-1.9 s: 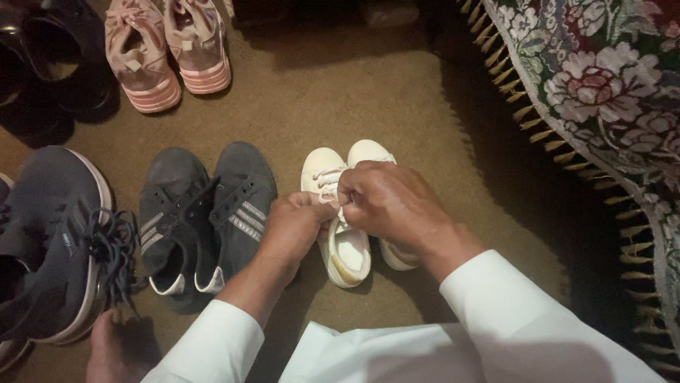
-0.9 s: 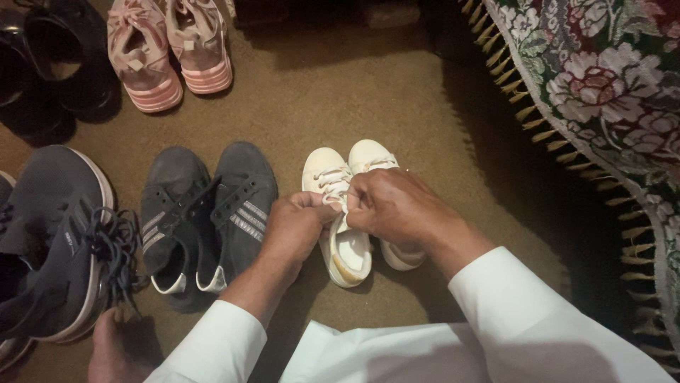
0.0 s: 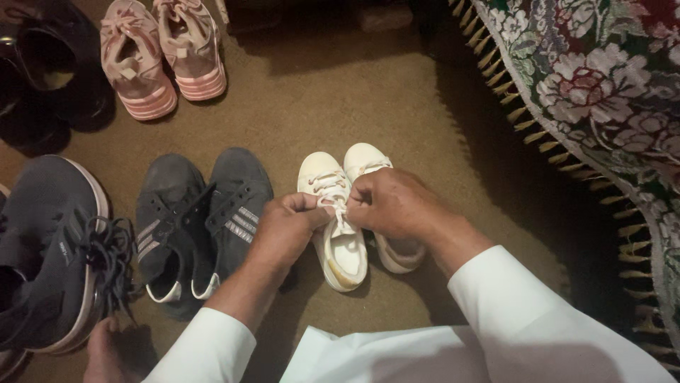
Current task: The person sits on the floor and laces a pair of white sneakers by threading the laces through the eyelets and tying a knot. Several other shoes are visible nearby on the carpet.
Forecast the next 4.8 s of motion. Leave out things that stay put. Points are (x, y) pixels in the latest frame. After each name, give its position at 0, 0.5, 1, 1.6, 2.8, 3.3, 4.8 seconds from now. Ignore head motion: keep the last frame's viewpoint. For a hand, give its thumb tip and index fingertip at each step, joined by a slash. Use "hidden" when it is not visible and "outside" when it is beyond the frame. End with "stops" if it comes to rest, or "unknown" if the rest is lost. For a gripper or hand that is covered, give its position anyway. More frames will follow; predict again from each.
white sneaker with red heart: (334, 221) (334, 221) (333, 221) (337, 218) (339, 190) (321, 184) (321, 184)
white sneaker: (380, 204) (380, 204) (380, 204) (383, 204) (384, 182) (377, 177) (377, 177)
black shoelace: hidden hidden hidden hidden hidden (283, 252) (264, 214)
left hand: (330, 209)/(329, 212) (329, 215)/(326, 218) (326, 211)/(319, 207) (344, 232)/(317, 209) (280, 233)/(277, 226) (236, 275)/(224, 246) (234, 226)/(244, 231)
right hand: (351, 212)/(357, 209) (358, 218)/(363, 214) (354, 209)/(362, 207) (359, 237)/(397, 236) (363, 212)/(380, 198) (279, 226)/(277, 206) (285, 177)/(286, 183)

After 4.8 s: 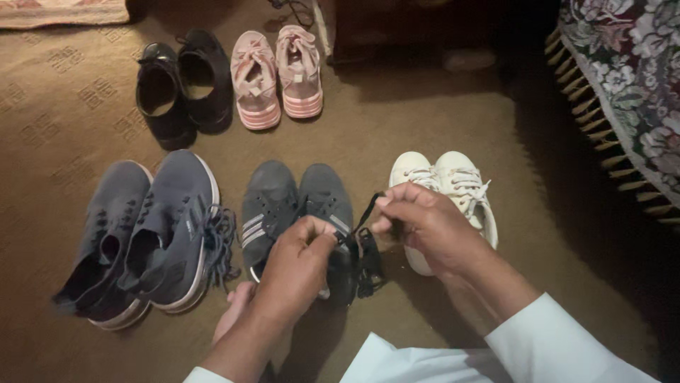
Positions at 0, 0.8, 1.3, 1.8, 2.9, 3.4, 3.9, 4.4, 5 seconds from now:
black shoelace: (358, 230) (361, 230) (362, 205) (342, 195) (342, 231) (343, 231) (308, 203) (327, 236) (315, 254)
left hand: (329, 236)/(335, 242) (382, 247)/(391, 233) (343, 199)/(355, 219) (340, 211)/(367, 231) (336, 212)/(347, 224) (312, 225)/(318, 221) (246, 152)/(247, 138) (325, 210)/(329, 213) (259, 253)/(264, 254)
right hand: (385, 200)/(384, 205) (389, 215)/(378, 231) (421, 196)/(410, 203) (373, 220)/(354, 179) (354, 239)/(342, 196) (377, 228)/(372, 235) (372, 268)/(371, 260) (332, 242)/(321, 233) (355, 275)/(356, 287)

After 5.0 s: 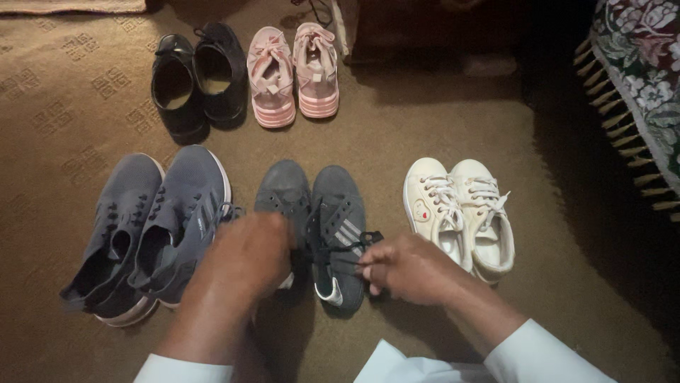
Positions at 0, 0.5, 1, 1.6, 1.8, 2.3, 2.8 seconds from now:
black shoelace: (327, 251) (343, 243) (359, 246) (327, 231) (336, 238) (331, 226) (347, 254)
left hand: (271, 248)/(276, 249) (313, 224)/(321, 218) (340, 261)/(351, 254) (306, 208)/(310, 221) (332, 226)/(331, 232) (312, 201)/(314, 206) (329, 257)/(330, 246)
right hand: (368, 274)/(368, 286) (382, 263)/(363, 251) (360, 227)/(344, 230) (354, 228)/(351, 216) (348, 229)/(343, 216) (354, 244)/(348, 229) (352, 258)/(355, 251)

